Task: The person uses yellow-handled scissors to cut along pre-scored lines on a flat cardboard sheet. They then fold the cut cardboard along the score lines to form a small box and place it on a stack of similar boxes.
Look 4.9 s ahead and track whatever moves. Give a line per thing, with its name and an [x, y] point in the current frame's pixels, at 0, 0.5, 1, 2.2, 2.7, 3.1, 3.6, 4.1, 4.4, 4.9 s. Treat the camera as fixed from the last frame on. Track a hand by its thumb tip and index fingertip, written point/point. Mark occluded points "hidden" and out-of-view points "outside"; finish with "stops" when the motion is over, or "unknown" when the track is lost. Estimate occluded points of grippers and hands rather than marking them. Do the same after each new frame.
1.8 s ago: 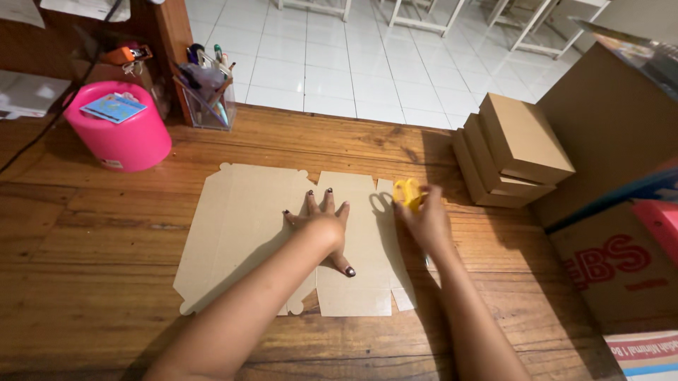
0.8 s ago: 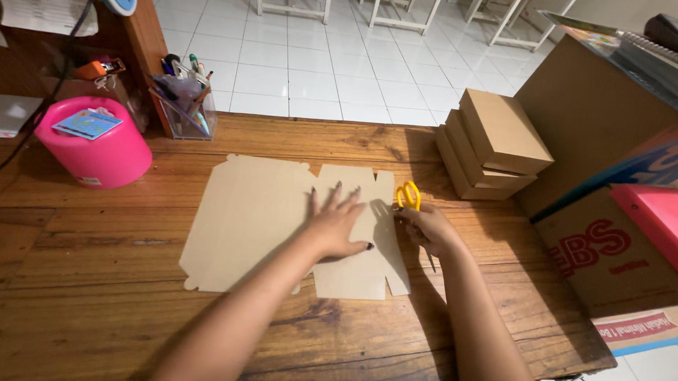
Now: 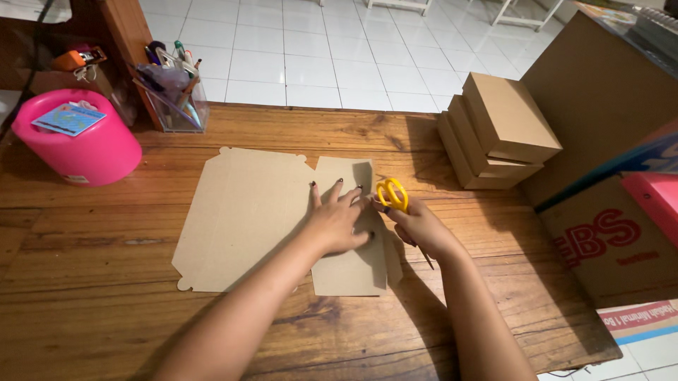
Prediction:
yellow-handled scissors: [403, 214] [425, 205] [400, 189] [411, 231] [410, 232] [403, 219] [410, 243] [413, 275] [401, 194] [404, 196]
left hand: [365, 238]/[366, 197] [363, 248]/[364, 199] [366, 248]/[359, 196] [364, 251]/[363, 192] [359, 218]/[364, 189] [351, 218]/[362, 192] stops
right hand: [391, 209]/[379, 201] [408, 201]/[414, 183] [387, 193]/[383, 173] [397, 234]/[388, 210] [394, 236]/[390, 214] [394, 219]/[386, 197] [394, 245]/[389, 222] [401, 280]/[394, 256] [383, 192]/[383, 178] [384, 197]/[384, 176]

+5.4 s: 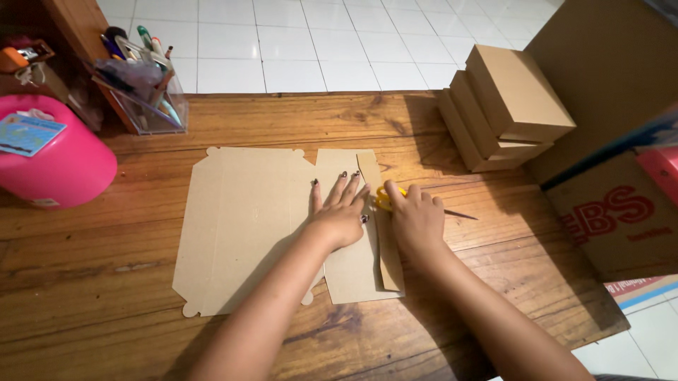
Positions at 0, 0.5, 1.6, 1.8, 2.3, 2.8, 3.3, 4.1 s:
flat die-cut cardboard sheet: [286, 229] [289, 224] [287, 226] [293, 228] [350, 222] [316, 225] [318, 227] [312, 228]
yellow-handled scissors: [415, 204] [412, 191] [439, 247] [443, 231] [461, 197] [340, 251] [406, 241] [406, 223]
left hand: [356, 220]/[365, 186] [356, 212]/[366, 187] [394, 219]/[374, 187] [395, 233]/[385, 189] [339, 178]/[338, 174] [327, 186]/[323, 175] [324, 197]/[279, 166] [351, 262]/[333, 190]
right hand: [400, 204]/[390, 186] [398, 196]/[390, 173] [415, 254]/[434, 218] [423, 226]/[418, 224] [435, 197]/[445, 192] [319, 263]/[327, 220] [390, 246]/[384, 221] [388, 221]/[379, 201]

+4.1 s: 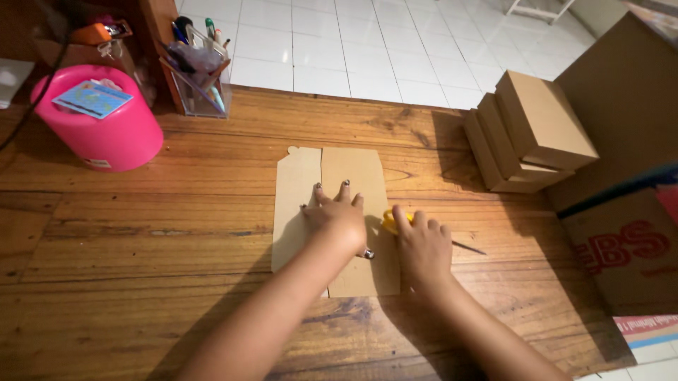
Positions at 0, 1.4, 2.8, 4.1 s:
yellow-handled scissors: [422, 232] [426, 250] [416, 218] [412, 184]
right hand: [404, 228]/[399, 208] [407, 256]/[401, 229] [398, 216]/[395, 196] [395, 184]/[395, 166]

